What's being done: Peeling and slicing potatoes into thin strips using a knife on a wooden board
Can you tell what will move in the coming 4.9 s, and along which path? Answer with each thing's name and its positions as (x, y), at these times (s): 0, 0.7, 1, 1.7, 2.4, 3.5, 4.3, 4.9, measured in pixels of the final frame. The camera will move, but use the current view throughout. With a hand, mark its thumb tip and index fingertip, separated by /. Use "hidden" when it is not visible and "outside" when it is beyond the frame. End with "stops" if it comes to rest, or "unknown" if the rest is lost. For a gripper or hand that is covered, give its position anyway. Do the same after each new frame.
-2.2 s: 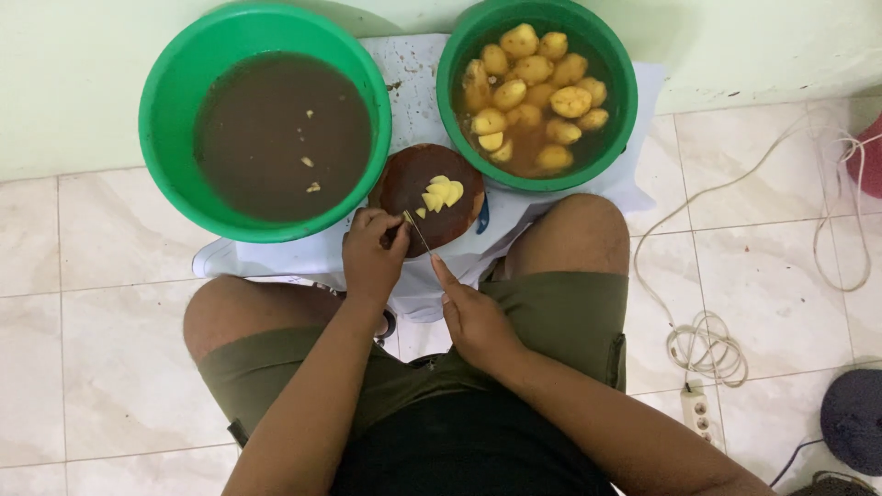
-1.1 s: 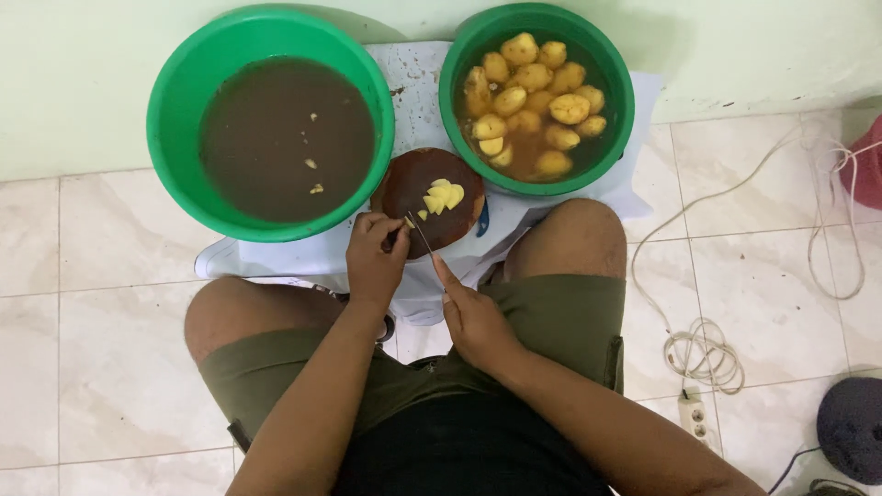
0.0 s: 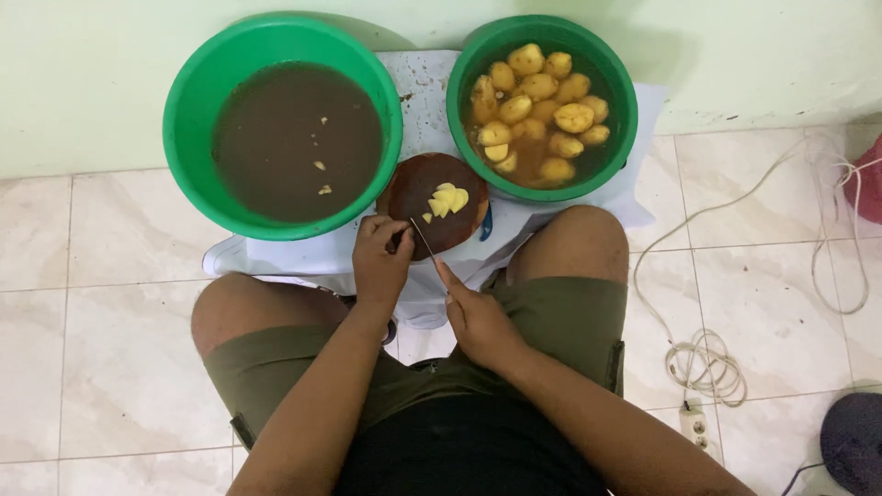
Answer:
kitchen knife: (437, 260) (472, 249) (484, 266) (515, 251) (444, 262) (438, 263) stops
thin potato slice: hidden hidden hidden (424, 212) (412, 236) stops
left hand: (407, 232)/(406, 230) (422, 226)/(431, 214) (421, 221)/(430, 207) (422, 216)/(422, 204) (409, 245)/(402, 237) (408, 244)/(404, 239) stops
right hand: (454, 300)/(437, 259) (480, 282)/(466, 254) (500, 307)/(483, 274) (521, 290)/(515, 245) (460, 303)/(442, 260) (456, 305)/(437, 264) stops

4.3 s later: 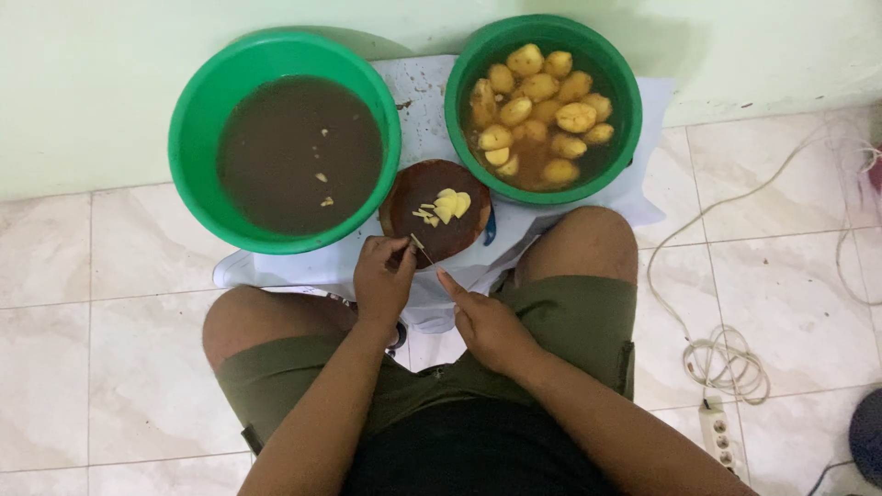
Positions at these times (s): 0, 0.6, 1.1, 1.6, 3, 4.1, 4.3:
kitchen knife: (440, 271) (438, 273) (437, 269) (435, 270) (481, 281) (458, 270) (449, 269)
left hand: (408, 250)/(406, 246) (405, 247)/(405, 244) (405, 244)/(405, 243) (404, 246)/(401, 243) (452, 217)/(446, 205) (412, 245)/(408, 234) (418, 246)/(409, 237)
right hand: (460, 312)/(438, 272) (461, 312)/(437, 272) (462, 308)/(439, 268) (455, 309)/(435, 270) (490, 312)/(475, 288) (476, 305)/(459, 263) (468, 307)/(448, 267)

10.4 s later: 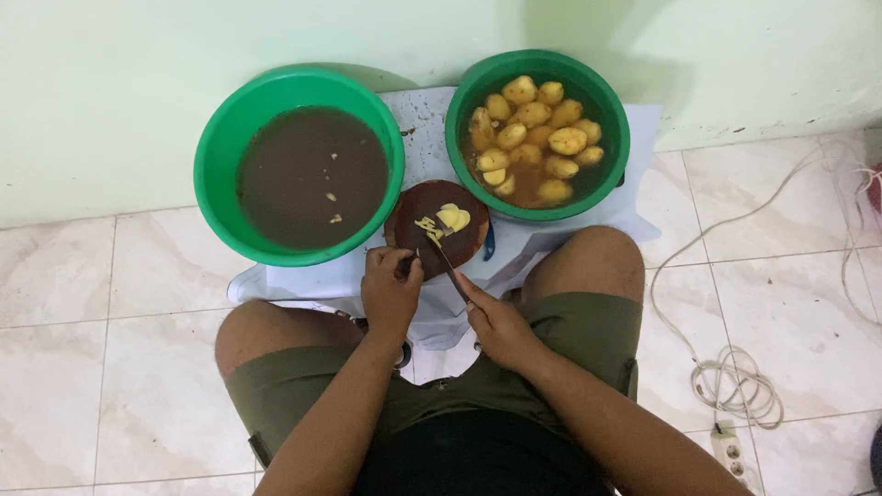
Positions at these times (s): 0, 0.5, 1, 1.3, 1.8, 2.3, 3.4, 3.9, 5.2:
kitchen knife: (453, 276) (486, 270) (497, 269) (493, 269) (448, 281) (444, 280) (436, 285) stops
thin potato slice: hidden hidden hidden (444, 223) (402, 253) (407, 255) (412, 258) stops
left hand: (413, 261)/(408, 257) (442, 231)/(441, 222) (447, 230)/(444, 217) (438, 229)/(437, 225) (398, 257)/(395, 256) (409, 264)/(405, 255) (405, 266)/(402, 260) (407, 267)/(404, 262) (410, 271)/(402, 265)
right hand: (474, 310)/(456, 275) (498, 292)/(489, 249) (505, 287)/(500, 247) (502, 289)/(494, 249) (469, 315)/(451, 281) (463, 311)/(447, 277) (458, 319)/(435, 286) stops

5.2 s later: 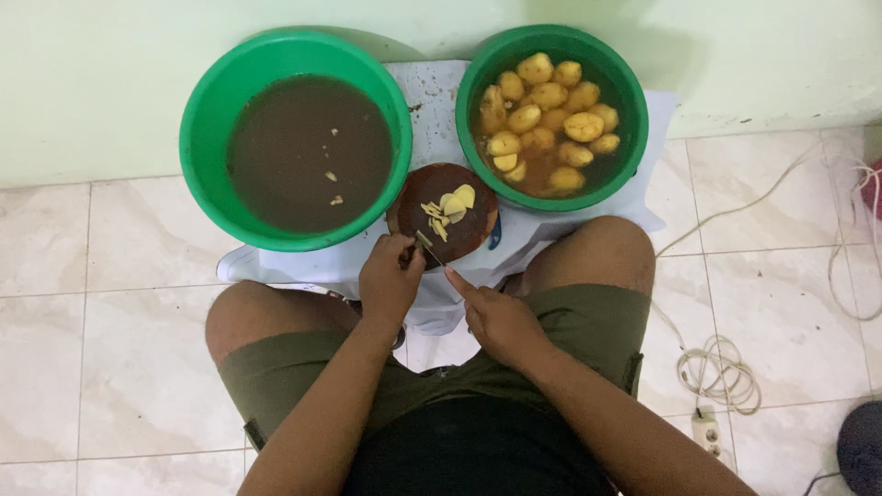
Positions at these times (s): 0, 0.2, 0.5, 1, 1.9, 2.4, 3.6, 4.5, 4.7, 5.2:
kitchen knife: (446, 269) (449, 267) (446, 271) (447, 268) (446, 269) (447, 271) (443, 270) (460, 275) (472, 276) (511, 256)
left hand: (417, 255)/(409, 248) (414, 248)/(409, 245) (413, 248)/(409, 244) (411, 246)/(407, 242) (410, 244)/(409, 243) (410, 245)/(408, 246) (410, 246)/(407, 245) (416, 243)/(409, 240) (419, 242)/(415, 241) (437, 217)/(438, 213)
right hand: (469, 307)/(448, 272) (471, 305)/(449, 266) (471, 309)/(447, 274) (471, 303)/(445, 268) (473, 307)/(448, 270) (471, 309)/(448, 273) (468, 309)/(445, 272) (494, 312)/(464, 275) (505, 310)/(474, 276) (526, 281)/(512, 237)

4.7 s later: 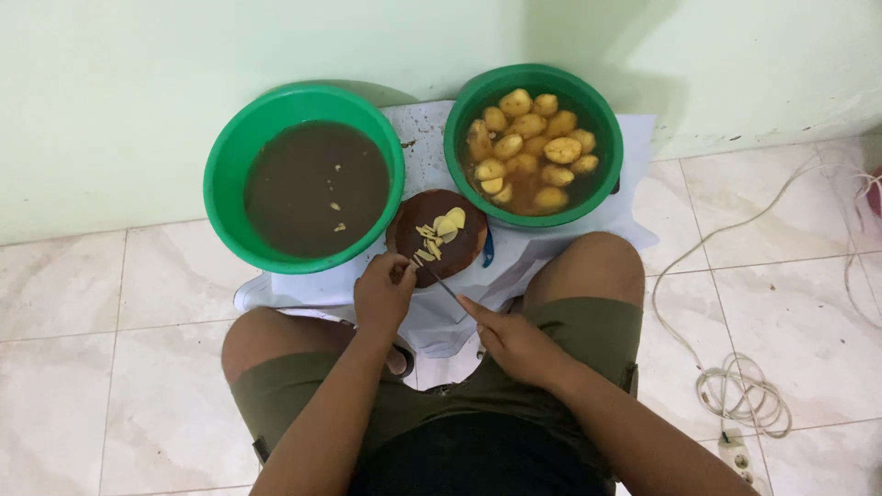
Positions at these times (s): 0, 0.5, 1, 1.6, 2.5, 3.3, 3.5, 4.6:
kitchen knife: (456, 296) (494, 276) (498, 274) (465, 281) (474, 279) (437, 289) (438, 286) (493, 267)
left hand: (410, 267)/(407, 267) (426, 243)/(427, 240) (450, 230)/(446, 227) (403, 255)/(404, 248) (410, 254)/(413, 253) (403, 276)/(405, 268) (406, 277)/(407, 270) (417, 275)/(420, 264)
right hand: (487, 327)/(458, 296) (509, 300)/(494, 259) (511, 293)/(499, 253) (479, 305)/(461, 270) (487, 301)/(471, 261) (462, 319)/(439, 289) (467, 311)/(438, 283) (526, 289)/(498, 261)

